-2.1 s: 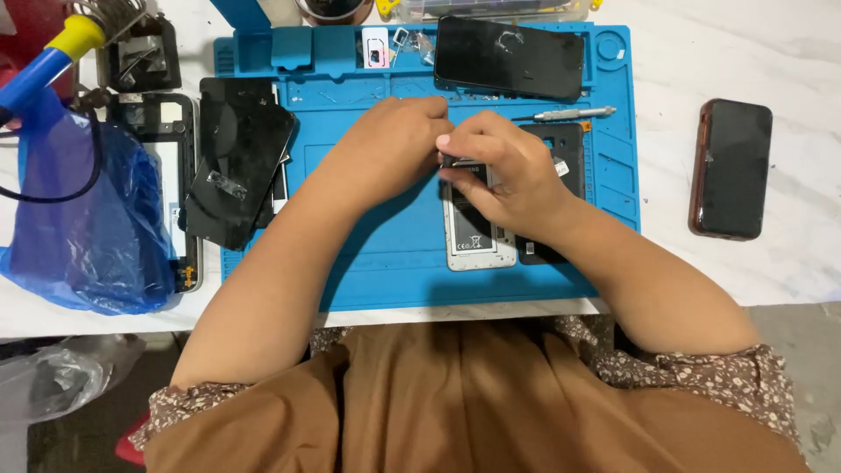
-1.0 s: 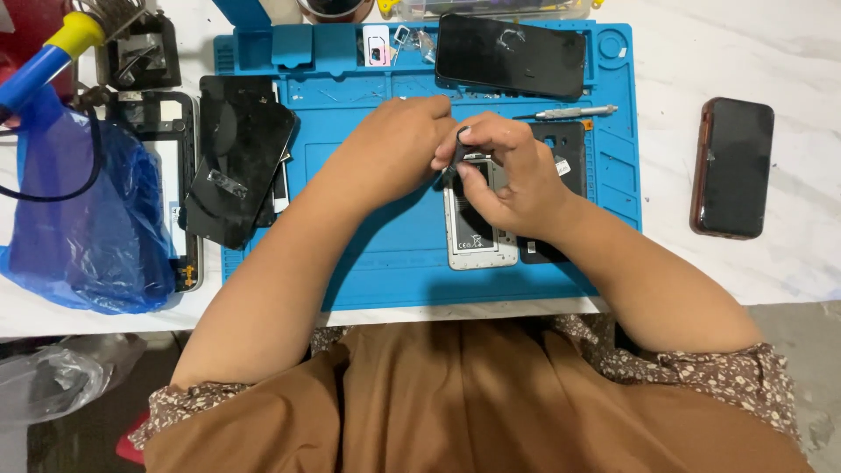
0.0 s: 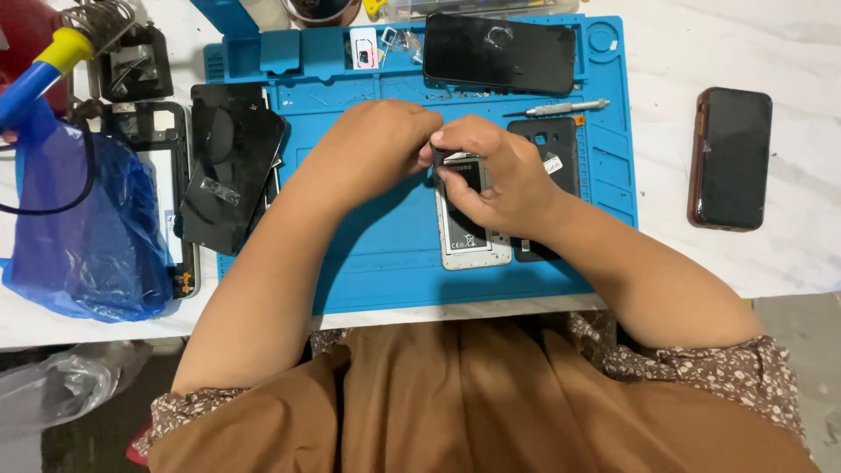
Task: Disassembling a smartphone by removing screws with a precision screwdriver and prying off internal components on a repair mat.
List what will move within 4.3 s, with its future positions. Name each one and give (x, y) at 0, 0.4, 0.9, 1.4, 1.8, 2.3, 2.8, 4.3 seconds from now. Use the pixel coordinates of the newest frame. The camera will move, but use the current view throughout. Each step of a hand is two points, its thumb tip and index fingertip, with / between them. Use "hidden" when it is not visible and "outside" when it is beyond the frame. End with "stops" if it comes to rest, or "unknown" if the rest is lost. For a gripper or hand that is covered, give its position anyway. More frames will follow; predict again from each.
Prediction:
left hand: (417, 154)/(414, 157) (416, 175)/(423, 149) (427, 184)/(445, 136) (422, 187)/(444, 135) (425, 186)/(426, 159) (429, 180)/(429, 157) (424, 185)/(422, 164) (423, 184)/(421, 165)
right hand: (431, 164)/(428, 139) (426, 170)/(429, 146) (420, 170)/(420, 139) (433, 162)/(438, 132) (443, 156)/(437, 134) (426, 170)/(440, 135) (445, 154)/(444, 126) (423, 172)/(427, 134)

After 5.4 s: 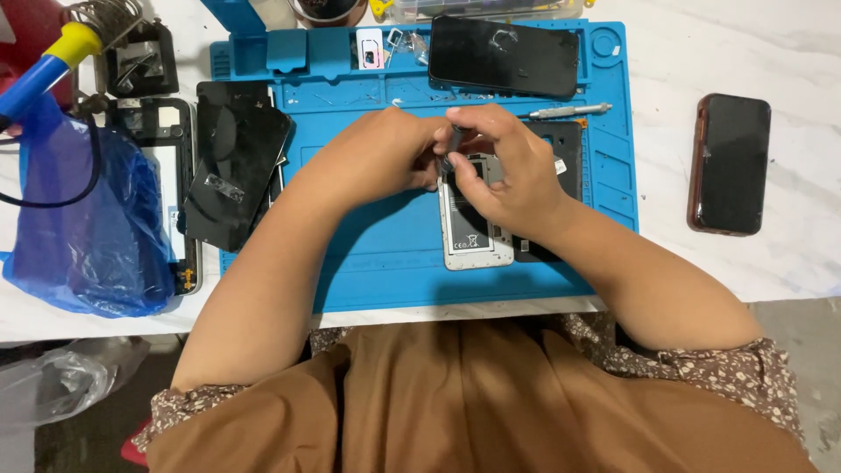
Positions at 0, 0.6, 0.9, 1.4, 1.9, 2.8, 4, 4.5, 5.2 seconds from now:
dark gray precision screwdriver: (451, 146) (481, 124) (475, 143) (484, 138) (487, 136) (503, 124) (524, 116) (523, 118) (441, 204)
left hand: (429, 186)/(430, 167) (432, 183)/(442, 168) (433, 182)/(446, 170) (430, 182)/(495, 115) (437, 176)/(444, 164) (425, 178)/(450, 168) (409, 192)/(420, 194) (418, 193)/(424, 195) (431, 209)/(434, 190)
right hand: (453, 151)/(450, 111) (482, 133)/(494, 93) (475, 152)/(485, 114) (484, 145)/(496, 107) (487, 143)/(499, 106) (499, 133)/(525, 96) (520, 122)/(553, 87) (519, 119)/(550, 89) (444, 207)/(434, 191)

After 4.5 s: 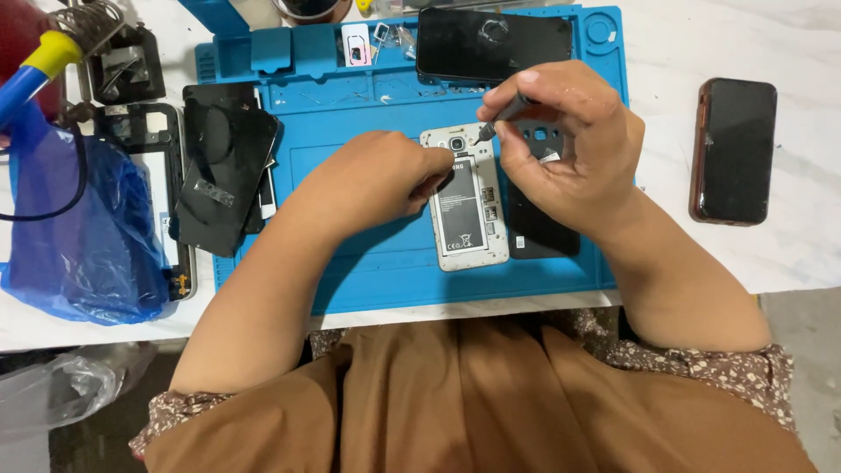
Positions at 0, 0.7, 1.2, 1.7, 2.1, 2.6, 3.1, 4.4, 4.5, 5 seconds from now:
dark gray precision screwdriver: (505, 114) (426, 205) (425, 202) (434, 193) (434, 194) (428, 199) (429, 199) (422, 203) (418, 203) (423, 193)
left hand: (408, 192)/(414, 194) (421, 207)/(424, 189) (420, 200)/(426, 188) (421, 201)/(428, 187) (403, 185)/(420, 169) (403, 195)/(423, 177) (412, 200)/(424, 184) (426, 207)/(436, 183) (428, 206)/(440, 183) (412, 204)/(422, 187)
right hand: (503, 115)/(530, 83) (431, 207)/(418, 192) (427, 211)/(415, 193) (435, 201)/(419, 183) (438, 199)/(423, 181) (436, 203)/(419, 189) (432, 205)/(416, 188) (427, 211)/(424, 197) (421, 219)/(416, 212) (413, 228)/(413, 202)

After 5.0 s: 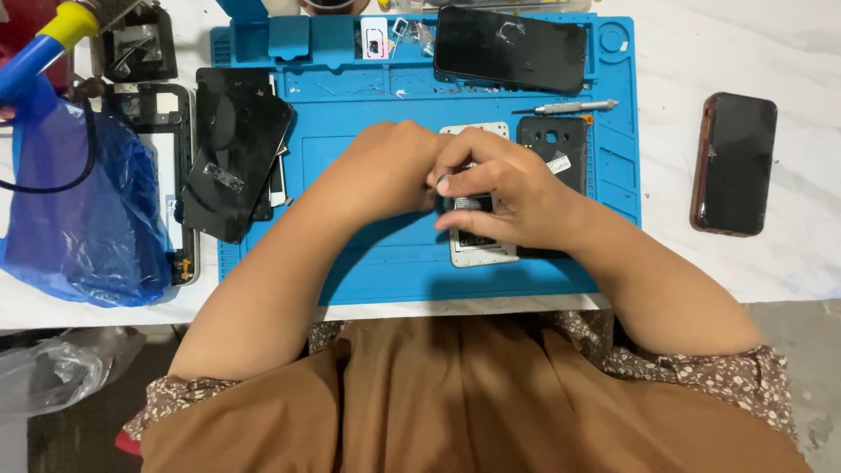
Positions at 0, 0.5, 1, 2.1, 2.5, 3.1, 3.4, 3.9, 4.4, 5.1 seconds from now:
dark gray precision screwdriver: (444, 184) (442, 185) hidden (475, 225) (470, 203) (465, 191) (470, 188) (475, 185) (473, 192) (475, 184)
left hand: (424, 197)/(435, 181) (420, 189)/(426, 177) (497, 187)/(495, 178) (481, 152)/(474, 155) (433, 206)/(431, 194) (430, 197)/(424, 200) (433, 191)/(427, 200) (433, 196)/(431, 196) (437, 196)/(435, 201) (442, 208)/(449, 194)
right hand: (431, 219)/(435, 191) (431, 202)/(435, 173) (427, 258)/(405, 253) (471, 221)/(466, 221) (464, 204)/(469, 183) (464, 196)/(480, 163) (469, 198)/(484, 161) (475, 194)/(490, 159) (461, 197)/(486, 160) (474, 196)/(487, 155)

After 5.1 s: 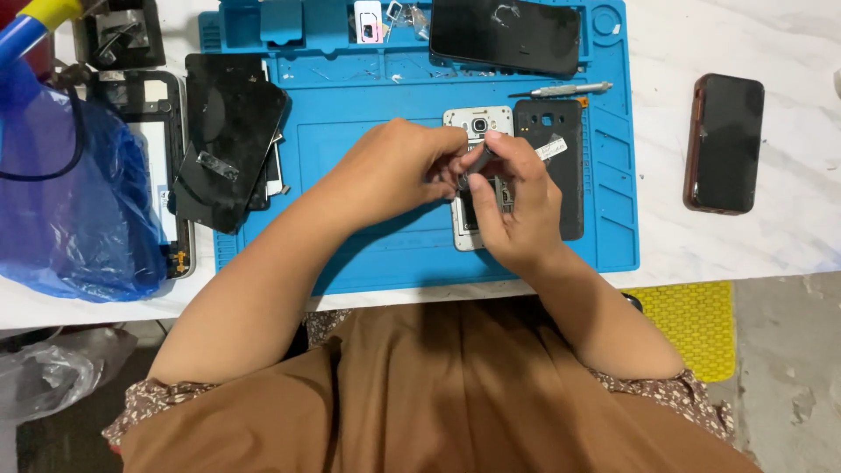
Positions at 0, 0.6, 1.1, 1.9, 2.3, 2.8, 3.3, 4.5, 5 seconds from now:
dark gray precision screwdriver: (476, 164) (479, 169) (484, 162) (476, 190) (467, 193) (481, 201) (488, 198) (477, 207) (474, 213)
left hand: (442, 192)/(448, 177) (441, 200)/(470, 159) (440, 201)/(467, 162) (444, 199)/(460, 179) (451, 197)/(459, 176) (449, 185)/(446, 184) (441, 197)/(442, 197) (414, 168)/(432, 173) (414, 173)/(428, 176)
right hand: (475, 177)/(488, 133) (483, 177)/(494, 141) (481, 172)/(502, 134) (472, 194)/(483, 165) (461, 196)/(469, 164) (476, 203)/(493, 181) (478, 204)/(503, 181) (466, 213)/(481, 190) (459, 215)/(479, 197)

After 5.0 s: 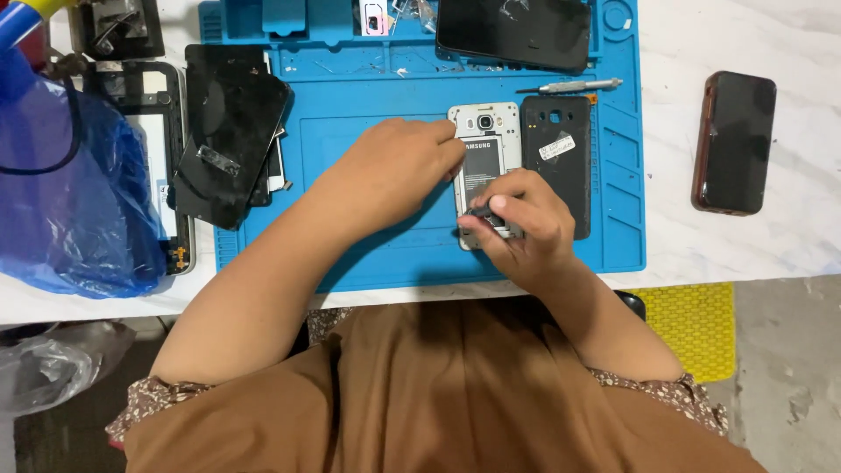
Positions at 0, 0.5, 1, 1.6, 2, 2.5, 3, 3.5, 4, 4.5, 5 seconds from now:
dark gray precision screwdriver: (484, 212) (485, 194) (485, 200) (484, 204) (492, 203) (492, 204) (491, 195) (495, 183) (494, 183) (468, 226) (490, 247)
left hand: (420, 168)/(435, 172) (422, 176)/(438, 181) (425, 173)/(443, 182) (442, 214)/(437, 209) (435, 242)/(432, 243) (433, 232)/(438, 238) (427, 232)/(430, 240) (423, 232)/(434, 236) (431, 227)/(430, 240) (442, 126)/(443, 134) (558, 139)/(568, 144)
right hand: (468, 213)/(489, 196) (480, 205)/(495, 173) (468, 206)/(500, 178) (477, 212)/(491, 191) (488, 208)/(508, 190) (477, 212)/(511, 184) (482, 203)/(508, 178) (482, 202)/(518, 156) (482, 201)/(522, 153) (466, 223)/(465, 216) (502, 248)/(470, 258)

